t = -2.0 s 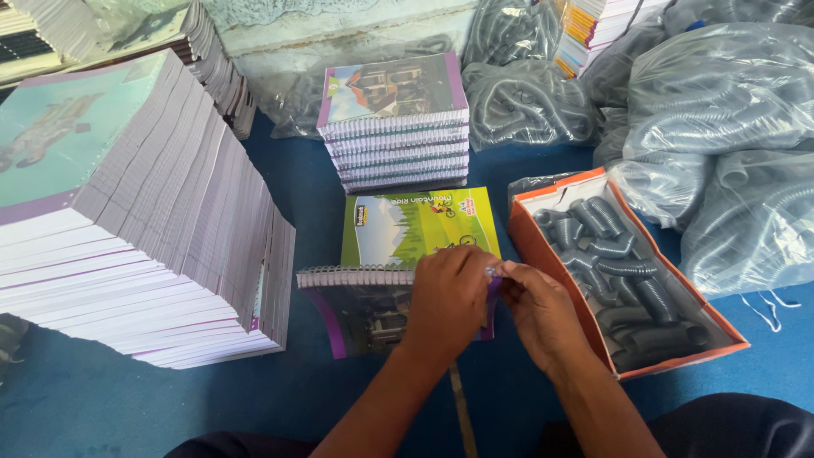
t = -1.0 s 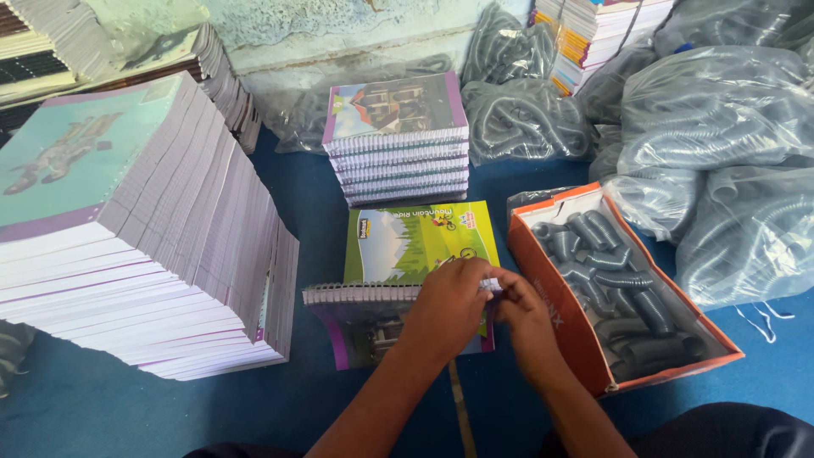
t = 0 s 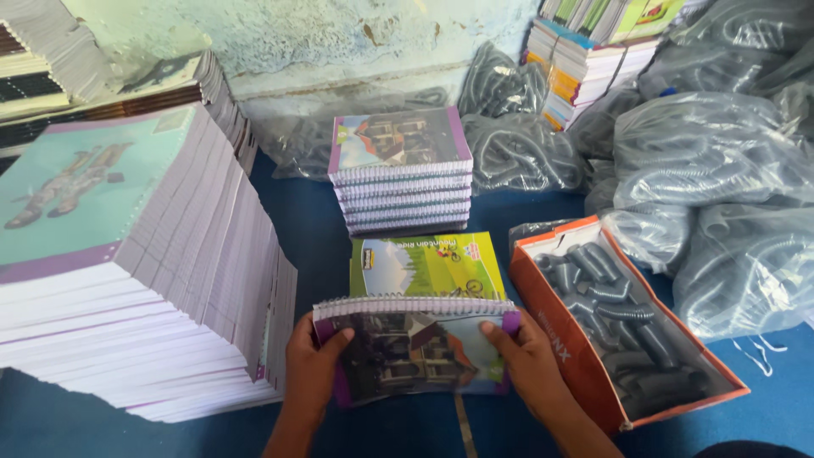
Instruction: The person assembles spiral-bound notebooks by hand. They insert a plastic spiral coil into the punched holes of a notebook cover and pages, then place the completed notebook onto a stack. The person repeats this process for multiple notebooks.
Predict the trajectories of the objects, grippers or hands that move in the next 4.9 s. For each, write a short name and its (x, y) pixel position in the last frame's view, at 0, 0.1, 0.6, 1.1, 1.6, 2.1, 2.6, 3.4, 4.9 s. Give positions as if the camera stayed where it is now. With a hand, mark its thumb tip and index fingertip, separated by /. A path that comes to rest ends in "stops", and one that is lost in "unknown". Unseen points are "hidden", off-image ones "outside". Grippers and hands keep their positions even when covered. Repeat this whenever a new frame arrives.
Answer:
spiral notebook with house cover: (416, 349) (419, 347) (425, 244) (431, 265) (436, 274) (429, 231) (412, 133) (407, 140) (402, 143)
left hand: (348, 332)/(338, 314) (352, 326)/(342, 310) (354, 233)/(343, 219) (362, 267)/(356, 265) (375, 307)/(366, 298) (370, 275)/(363, 260) (354, 165)/(349, 161) (358, 163)/(354, 166) (345, 179)/(340, 179)
right hand: (488, 325)/(483, 314) (495, 319)/(491, 309) (508, 224)/(504, 218) (495, 264)/(495, 266) (501, 296)/(500, 274) (504, 275)/(496, 262) (486, 162)/(481, 164) (471, 151)/(468, 160) (464, 163)/(481, 184)

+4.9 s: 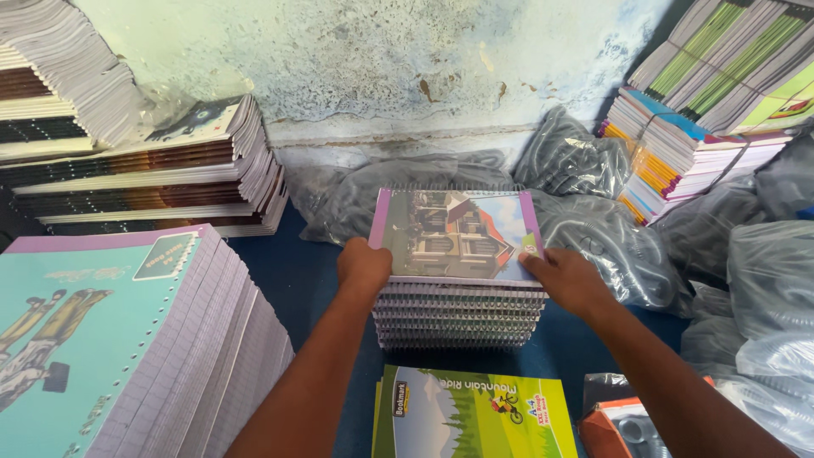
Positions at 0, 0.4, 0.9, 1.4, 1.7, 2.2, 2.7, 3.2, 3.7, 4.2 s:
left hand: (381, 256)/(375, 252) (387, 254)/(350, 236) (380, 376)/(358, 354) outside/(429, 454) outside/(408, 425) outside/(403, 430) outside/(386, 452) outside/(141, 436) outside/(110, 419) outside/(109, 421)
right hand: (524, 255)/(541, 279) (523, 255)/(535, 271) (599, 318)/(587, 314) outside/(541, 438) outside/(557, 440) outside/(555, 442) outside/(585, 435) outside/(577, 436) outside/(577, 440) outside/(571, 437)

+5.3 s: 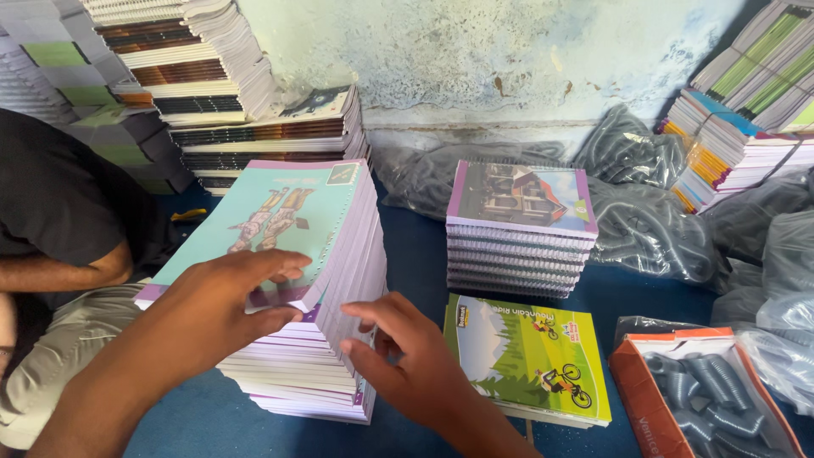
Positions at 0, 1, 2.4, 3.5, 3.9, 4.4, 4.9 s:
teal notebook with punched holes: (268, 224) (268, 224) (274, 215) (537, 350) (537, 332) (537, 350) (538, 347)
left hand: (302, 321)/(310, 254) (275, 316)/(297, 315) (248, 273)/(249, 267) (449, 352)/(455, 336) (452, 347)/(455, 313) (465, 352)/(449, 314) (464, 346)/(449, 321)
right hand: (347, 352)/(345, 311) (362, 230)/(316, 285) (444, 250)/(418, 268) (615, 337)/(599, 331) (613, 347)/(608, 329) (628, 361)/(627, 320) (613, 360)/(612, 335)

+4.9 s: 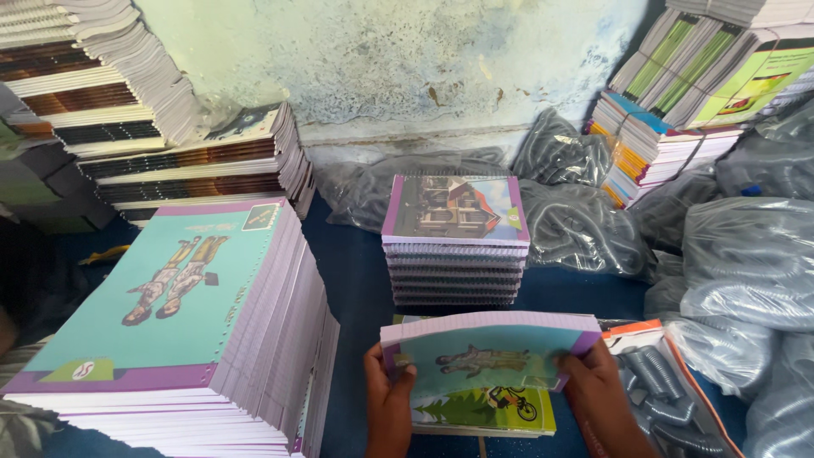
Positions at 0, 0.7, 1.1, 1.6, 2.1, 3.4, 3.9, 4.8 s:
teal notebook with punched holes: (486, 358) (483, 358) (481, 357) (481, 359) (485, 339) (505, 341) (489, 342) (477, 383)
left hand: (414, 366)/(398, 341) (415, 364)/(406, 347) (415, 361)/(408, 346) (419, 363)/(409, 345) (429, 348)/(417, 326) (455, 340)/(444, 327) (467, 372)/(449, 354) (489, 416)/(480, 409)
right hand: (559, 362)/(556, 336) (550, 361)/(546, 346) (561, 322)/(572, 259) (469, 350)/(469, 328) (508, 313)/(500, 304) (537, 351)/(543, 334) (515, 312)/(508, 283) (479, 346)/(463, 319)

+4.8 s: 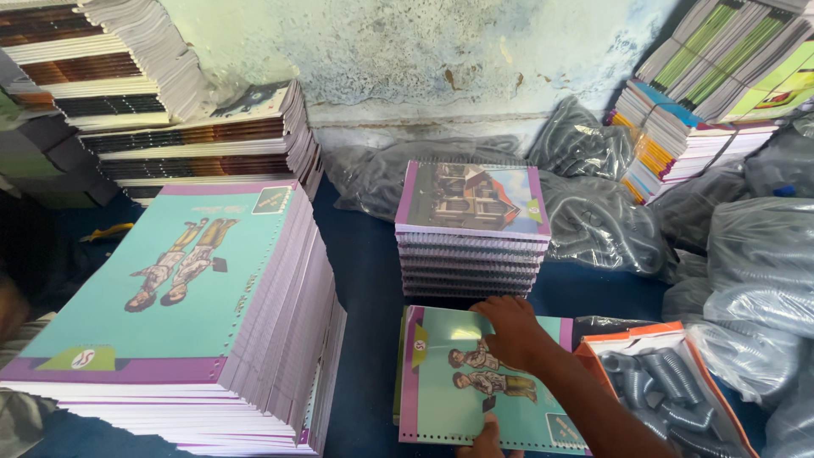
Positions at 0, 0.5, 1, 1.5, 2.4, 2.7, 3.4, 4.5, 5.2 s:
grey plastic spiral coil: hidden hidden hidden hidden (671, 393) (600, 433) outside outside outside
left hand: (494, 410)/(484, 401) (495, 410)/(489, 404) (527, 431)/(529, 425) (525, 430)/(528, 434) (534, 445)/(538, 440) (540, 440)/(542, 428) outside outside outside
right hand: (488, 340)/(473, 312) (484, 346)/(472, 299) (527, 324)/(536, 294) (647, 405)/(633, 375) (662, 405)/(677, 393) (630, 441)/(626, 410) outside outside outside

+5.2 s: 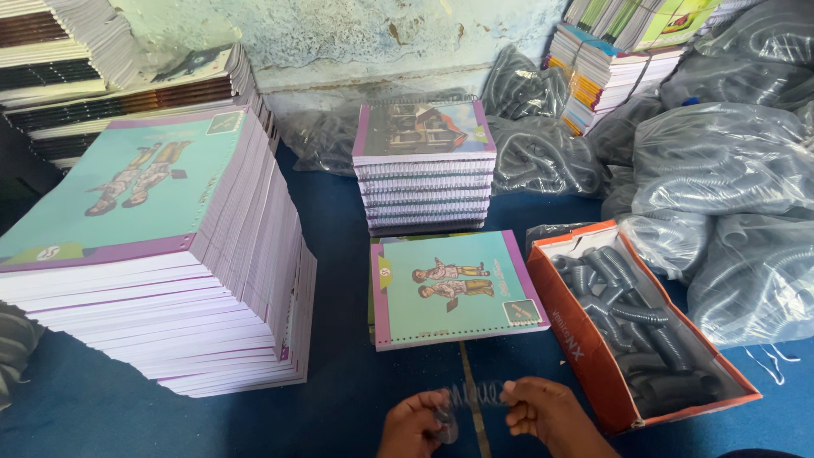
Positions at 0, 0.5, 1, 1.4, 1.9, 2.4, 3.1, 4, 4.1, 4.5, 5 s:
grey plastic spiral coil: (466, 401) (482, 415) (461, 384) (456, 362) (455, 360) (450, 361) (461, 397) (468, 401) (469, 401) (468, 400) (483, 403)
left hand: (436, 421)/(443, 399) (455, 434)/(474, 415) (407, 383)/(416, 396) (346, 374)/(353, 384) (293, 383)/(303, 386) (237, 396)/(250, 391) (439, 397)/(441, 410) (452, 410)/(460, 403) (452, 412)/(461, 405) (467, 424)/(470, 408) (458, 422)/(459, 418)
right hand: (512, 382)/(508, 400) (509, 389)/(511, 404) (535, 369)/(531, 379) (596, 335)/(597, 339) (626, 327)/(624, 329) (646, 327)/(644, 328) (502, 372)/(501, 388) (463, 419)/(462, 398) (465, 420)/(463, 399) (475, 412)/(476, 402) (513, 375)/(520, 381)

